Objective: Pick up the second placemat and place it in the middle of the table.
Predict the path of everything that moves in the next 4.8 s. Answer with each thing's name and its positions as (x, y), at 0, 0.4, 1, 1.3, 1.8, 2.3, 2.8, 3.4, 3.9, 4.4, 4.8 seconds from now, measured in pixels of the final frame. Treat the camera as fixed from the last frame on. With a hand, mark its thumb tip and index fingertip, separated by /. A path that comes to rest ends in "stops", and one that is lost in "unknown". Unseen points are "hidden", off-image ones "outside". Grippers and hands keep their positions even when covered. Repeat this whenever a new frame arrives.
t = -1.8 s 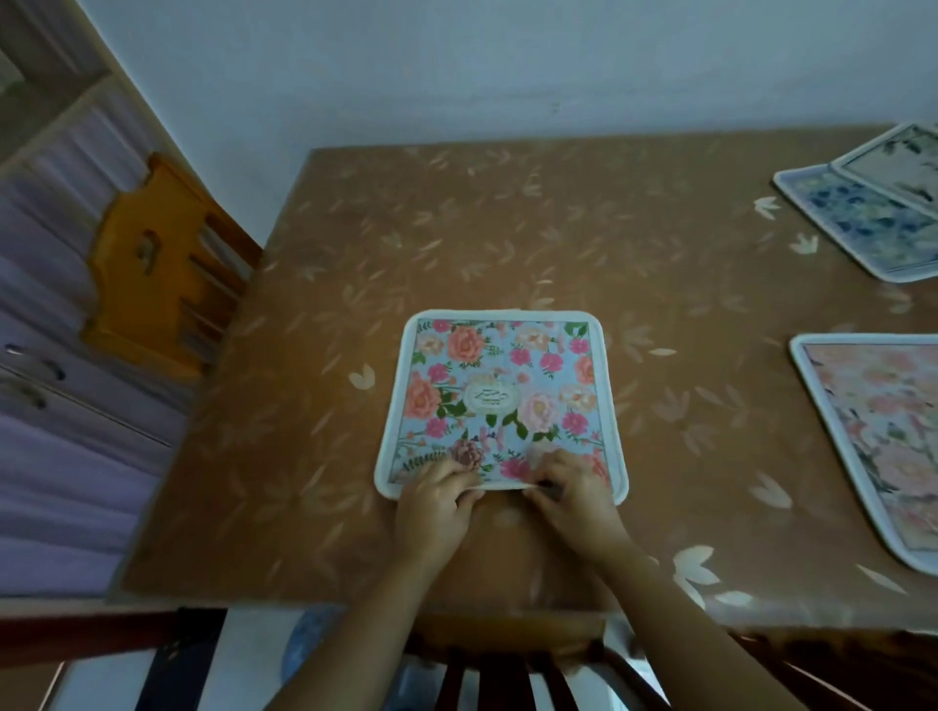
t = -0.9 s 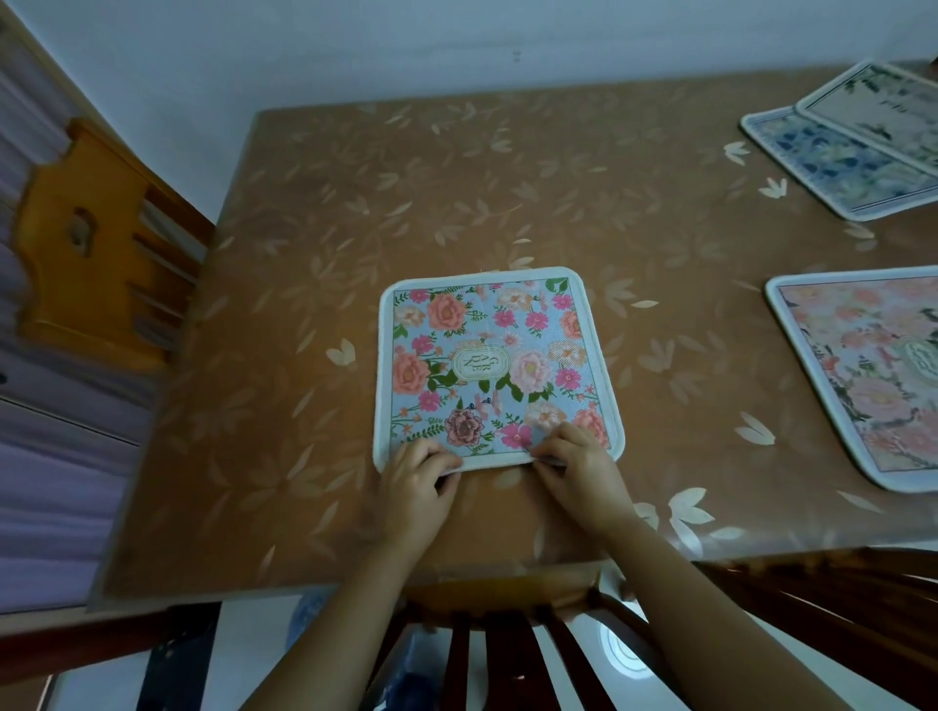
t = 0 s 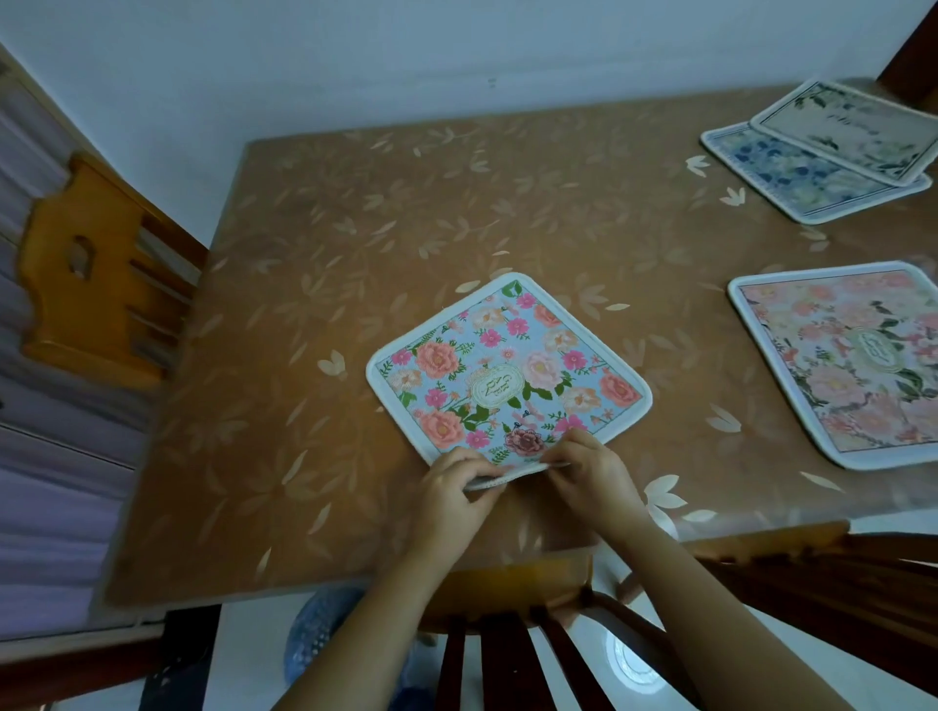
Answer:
light blue placemat with pink roses: (498, 384) (520, 391) (534, 396) (535, 398) (510, 367) (514, 365) (462, 403) (467, 358) (470, 376) (471, 391) (474, 402)
left hand: (501, 485)/(498, 472) (536, 481)/(530, 476) (551, 485)/(547, 477) (535, 475)/(534, 467) (496, 401)/(495, 390) (483, 313)/(493, 306) (437, 285)/(443, 280) (455, 425)/(452, 419) (458, 480)/(452, 468) (446, 496)/(429, 497) (447, 514)/(434, 515)
right hand: (551, 472)/(546, 464) (560, 479)/(564, 474) (592, 493)/(593, 488) (579, 476)/(583, 474) (601, 390)/(601, 388) (575, 308)/(573, 304) (542, 270)/(559, 268) (525, 410)/(526, 402) (532, 474)/(530, 459) (546, 480)/(548, 470) (554, 492)/(556, 482)

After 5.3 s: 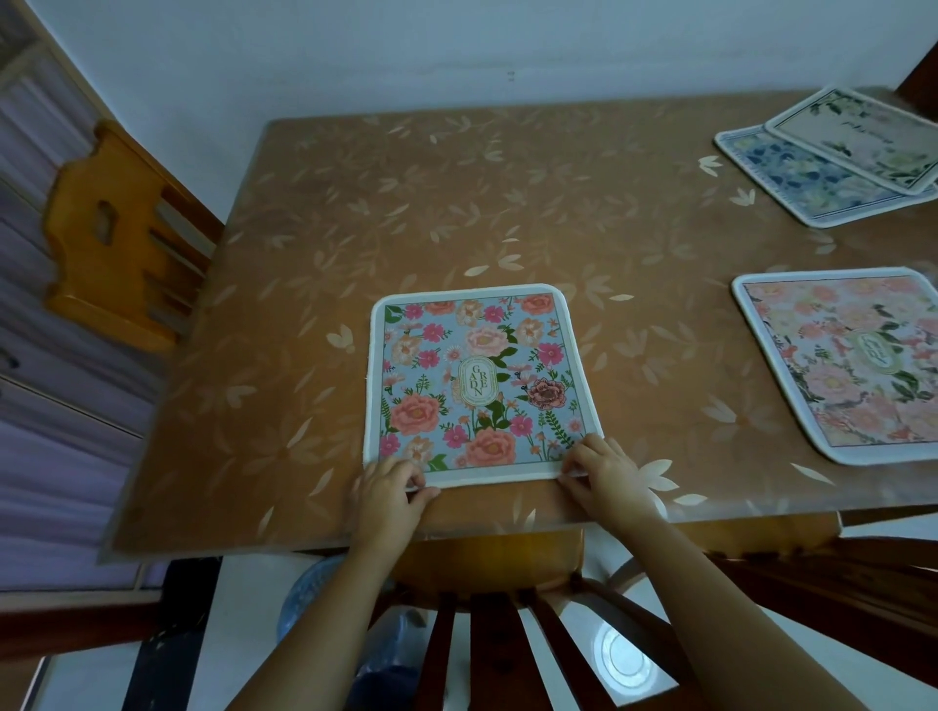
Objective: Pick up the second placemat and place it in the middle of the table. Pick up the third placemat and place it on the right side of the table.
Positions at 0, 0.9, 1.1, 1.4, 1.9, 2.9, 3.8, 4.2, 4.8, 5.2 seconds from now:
left hand: (437, 485)/(420, 485) (437, 496)/(420, 495) (439, 493)/(421, 494) (438, 493)/(420, 481) (462, 444)/(442, 401) (448, 351)/(421, 318) (475, 468)/(435, 420) (471, 490)/(455, 454) (451, 653)/(443, 604) outside
right hand: (562, 471)/(567, 463) (566, 485)/(571, 477) (567, 486)/(572, 478) (567, 489)/(576, 471) (490, 439)/(508, 389) (497, 334)/(526, 302) (495, 459)/(520, 411) (504, 480)/(511, 437) (497, 656)/(505, 587) outside

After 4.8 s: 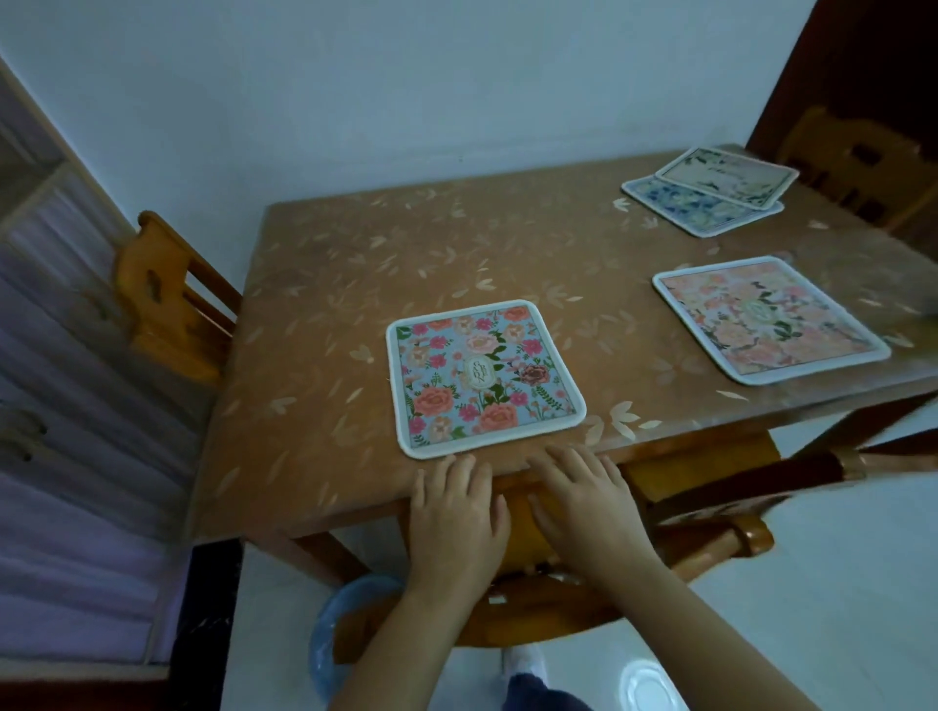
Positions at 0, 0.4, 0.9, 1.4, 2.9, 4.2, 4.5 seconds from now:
left hand: (499, 512)/(487, 480) (585, 572)/(575, 532) outside outside outside (908, 135)/(892, 129) (852, 149)/(839, 143)
right hand: (531, 500)/(529, 457) (631, 577)/(641, 523) outside outside outside (926, 127)/(914, 114) (864, 129)/(850, 122)

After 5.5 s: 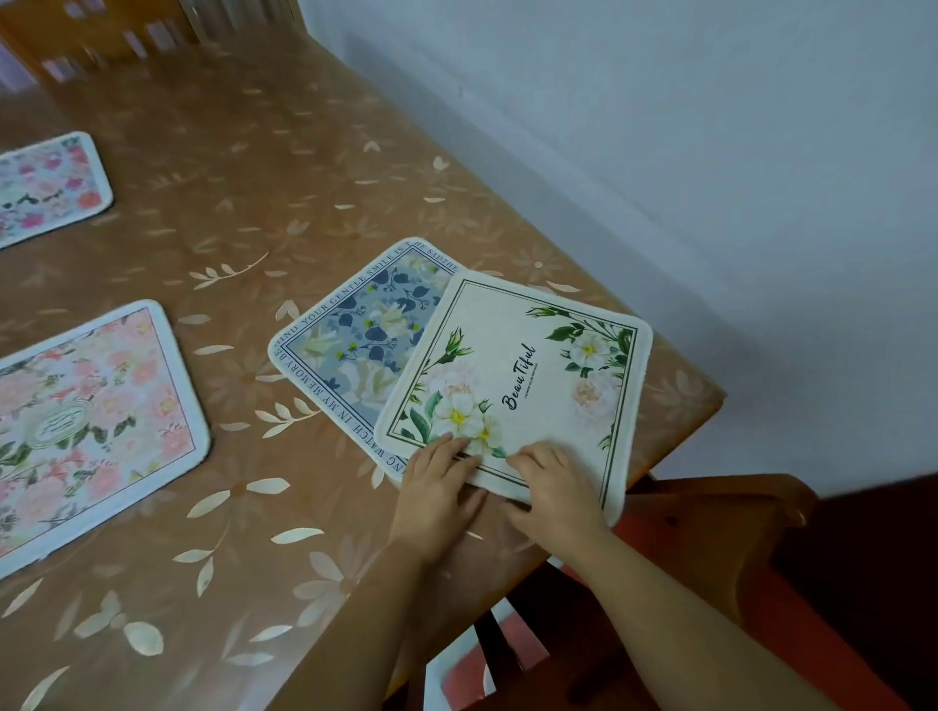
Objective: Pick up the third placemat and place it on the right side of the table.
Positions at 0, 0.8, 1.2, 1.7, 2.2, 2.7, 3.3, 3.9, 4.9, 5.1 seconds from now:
white floral placemat lettered Beautiful: (516, 384) (518, 378) (508, 385) (436, 523) outside hidden hidden outside outside outside
left hand: (480, 497)/(475, 461) (476, 456)/(480, 445) (464, 431)/(464, 423) (358, 599)/(346, 585) unknown
right hand: (500, 497)/(503, 452) (523, 455)/(525, 457) (530, 416)/(529, 417) (471, 537)/(465, 524) unknown

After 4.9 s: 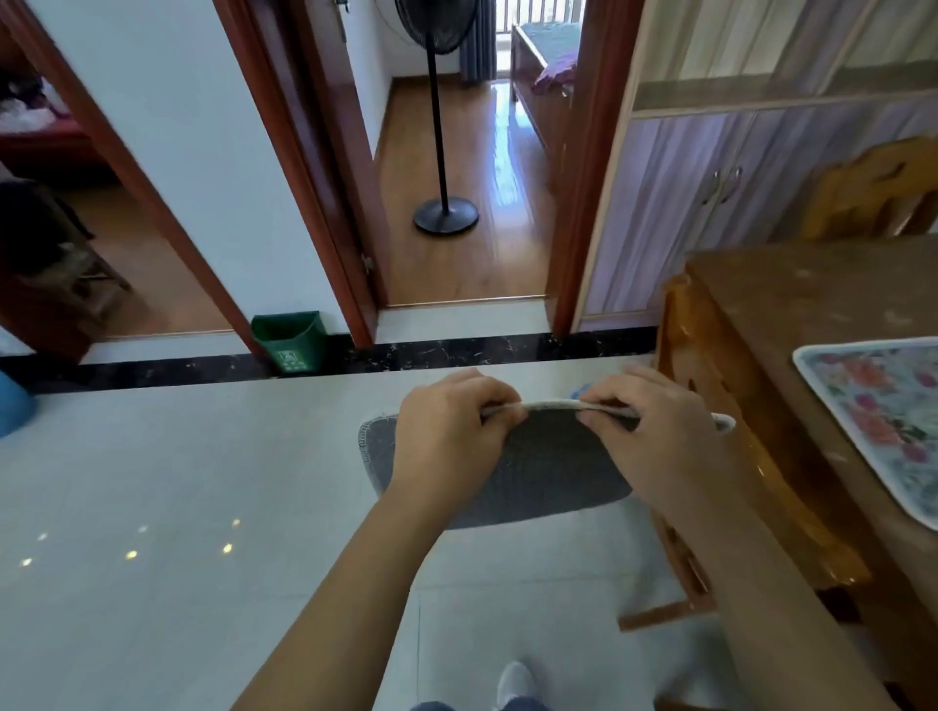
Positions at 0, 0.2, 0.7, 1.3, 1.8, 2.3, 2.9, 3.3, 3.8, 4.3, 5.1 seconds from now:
white floral placemat lettered Beautiful: (539, 463) (510, 352) (466, 190) (562, 127) (672, 85) (771, 57) (898, 77) outside outside outside outside
left hand: (521, 402)/(521, 402) (491, 314)/(492, 314) (459, 167)/(461, 164) (568, 100)/(570, 100) (676, 70)/(676, 69) (786, 37)/(788, 41) outside outside outside outside outside
right hand: (582, 410)/(582, 398) (543, 326)/(542, 320) (495, 168)/(493, 166) (599, 110)/(595, 106) (706, 74)/(703, 68) (801, 53)/(802, 44) outside outside outside outside outside

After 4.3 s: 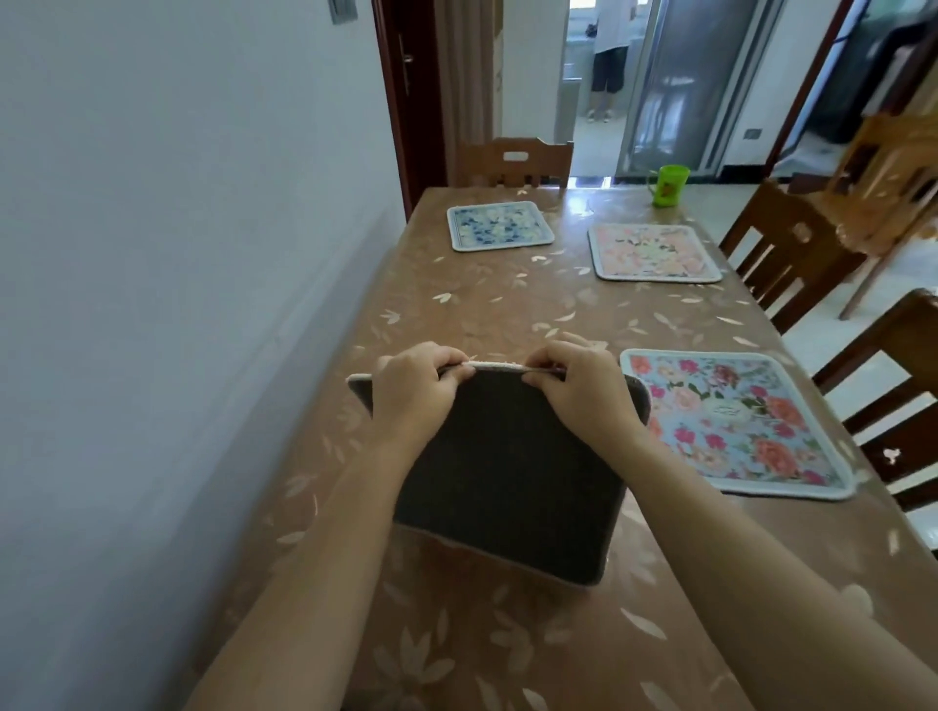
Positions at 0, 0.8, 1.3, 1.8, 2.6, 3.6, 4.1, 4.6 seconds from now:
white floral placemat lettered Beautiful: (503, 466) (502, 493) (498, 496) (487, 501) (450, 521) (420, 548) (417, 552) (489, 464)
left hand: (468, 359)/(465, 354) (481, 589)/(478, 579) (468, 589)/(465, 577) (503, 615)/(505, 597) (407, 612)/(413, 606) (372, 668)/(368, 652) (391, 633)/(388, 628) (451, 478)/(450, 470)
right hand: (528, 372)/(526, 366) (529, 585)/(530, 583) (549, 600)/(551, 596) (551, 617)/(551, 616) (475, 617)/(475, 617) (459, 634)/(459, 632) (474, 623)/(469, 622) (567, 498)/(569, 492)

